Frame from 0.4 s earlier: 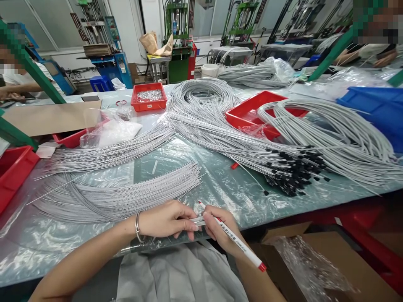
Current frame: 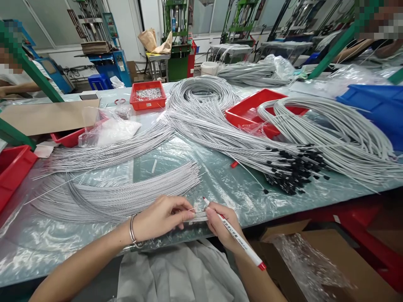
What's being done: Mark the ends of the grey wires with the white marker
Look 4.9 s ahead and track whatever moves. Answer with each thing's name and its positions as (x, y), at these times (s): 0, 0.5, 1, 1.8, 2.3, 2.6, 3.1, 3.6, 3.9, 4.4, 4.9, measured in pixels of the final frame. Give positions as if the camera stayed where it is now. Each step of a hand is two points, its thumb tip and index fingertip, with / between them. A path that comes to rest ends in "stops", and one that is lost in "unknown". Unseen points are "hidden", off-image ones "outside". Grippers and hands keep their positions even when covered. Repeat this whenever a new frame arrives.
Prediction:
white marker with red end: (234, 234) (232, 241) (237, 235) (230, 232) (232, 236) (218, 240) (244, 236) (239, 236) (240, 237) (244, 239) (245, 237)
small bunch of grey wires: (113, 220) (113, 221) (114, 221) (112, 219) (113, 221) (112, 219) (119, 217) (122, 215) (121, 215) (120, 215) (118, 217)
left hand: (195, 214)/(194, 216) (206, 225)/(198, 232) (204, 222)/(192, 234) (204, 213)/(195, 227) (203, 217)/(195, 231) (204, 206)/(197, 219) (203, 219)/(195, 227) stops
right hand: (205, 210)/(214, 226) (200, 217)/(207, 230) (206, 211)/(213, 225) (208, 212)/(204, 204) (208, 209)/(202, 209) (204, 212)/(205, 192) (217, 215)/(214, 219) (214, 215)/(214, 223) (216, 216)/(213, 222) (216, 219)/(217, 229) (218, 217)/(216, 224)

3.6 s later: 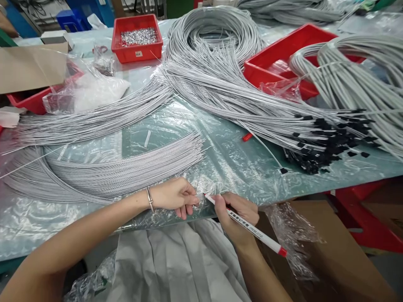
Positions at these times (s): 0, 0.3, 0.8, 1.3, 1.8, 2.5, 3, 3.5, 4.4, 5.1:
white marker with red end: (246, 224) (246, 225) (251, 226) (252, 224) (245, 237) (253, 196) (235, 199) (240, 199) (247, 213) (233, 202)
small bunch of grey wires: (102, 200) (102, 200) (100, 201) (99, 203) (126, 202) (142, 214) (23, 85) (88, 122) hidden hidden
small bunch of grey wires: hidden hidden hidden hidden hidden hidden hidden hidden (110, 163) (87, 188)
left hand: (203, 203)/(194, 210) (203, 202)/(195, 209) (201, 202)/(193, 210) (201, 203)/(193, 210) (225, 216)/(217, 224) (162, 224)/(156, 220) (66, 79)/(68, 83) (116, 123)/(106, 119) (138, 157)/(131, 161) (134, 177)/(135, 187)
right hand: (216, 198)/(215, 207) (218, 199)/(214, 205) (217, 202)/(218, 212) (220, 200)/(217, 207) (229, 203)/(221, 204) (245, 179)/(235, 196) (240, 190)/(210, 191) (237, 186)/(210, 191) (226, 189)/(211, 193) (212, 186)/(196, 173)

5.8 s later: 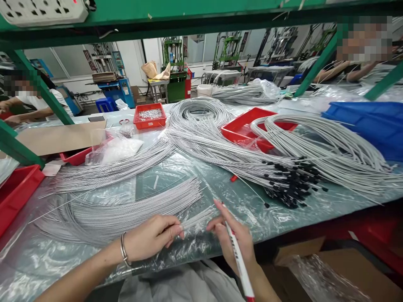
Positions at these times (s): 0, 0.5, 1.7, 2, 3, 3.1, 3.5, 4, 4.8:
white marker with red end: (237, 253) (221, 262) (232, 254) (233, 253) (213, 258) (212, 257) (230, 247) (229, 251) (220, 248)
left hand: (183, 227)/(181, 241) (190, 228)/(187, 241) (200, 245)/(194, 254) (199, 230)/(192, 244) (202, 226)/(194, 240) (202, 226)/(193, 239) (202, 228)/(196, 242) (208, 246)/(201, 253) (205, 219)/(197, 233)
right hand: (215, 223)/(216, 199) (205, 237)/(204, 211) (201, 233)/(210, 249) (210, 228)/(203, 210) (199, 240)/(202, 213) (197, 241)/(200, 214) (206, 233)/(202, 222) (203, 236)/(213, 248) (209, 228)/(209, 206)

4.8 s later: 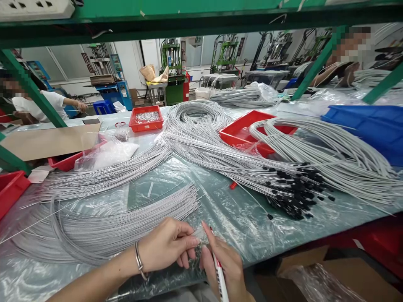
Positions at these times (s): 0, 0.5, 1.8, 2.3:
white marker with red end: (220, 275) (257, 271) (248, 253) (244, 263)
small bunch of grey wires: (98, 260) (112, 250) hidden (109, 247)
left hand: (201, 238)/(193, 254) (210, 244)/(195, 257) unknown
right hand: (206, 247)/(206, 222) (220, 240)/(219, 250) (228, 234)/(230, 248) (217, 238)/(219, 250)

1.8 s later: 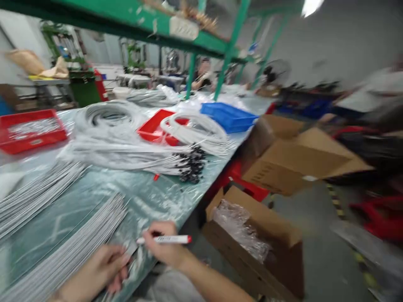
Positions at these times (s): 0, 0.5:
white marker with red end: (164, 240) (165, 250)
right hand: (146, 235)/(151, 246) (142, 244)/(147, 254)

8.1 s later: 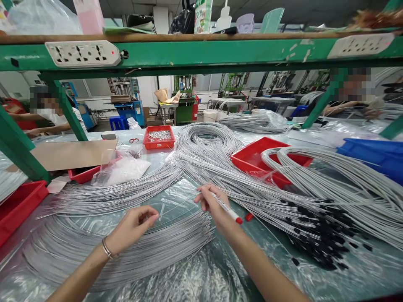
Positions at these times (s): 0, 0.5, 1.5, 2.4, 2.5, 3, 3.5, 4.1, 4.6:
white marker with red end: (221, 204) (225, 237) (237, 269) (302, 300) (294, 297) outside outside outside outside
single grey wire: (142, 223) (147, 238) (150, 290) hidden hidden hidden hidden hidden hidden
small bunch of grey wires: hidden hidden hidden hidden (136, 234) (134, 235) (127, 232) outside outside
left hand: (159, 216)/(157, 221) (180, 221)/(177, 229) (189, 249)/(191, 256) (157, 215)/(154, 215) (161, 230)/(156, 229) (158, 231)/(152, 236) (157, 225)/(153, 229) outside outside
right hand: (202, 186)/(197, 191) (195, 214)/(189, 216) (210, 235)/(205, 242) (259, 255)/(256, 251) (257, 256)/(253, 253) (258, 261)/(253, 257) (258, 263)/(253, 258) (210, 271)/(204, 286) (281, 285)/(266, 257)

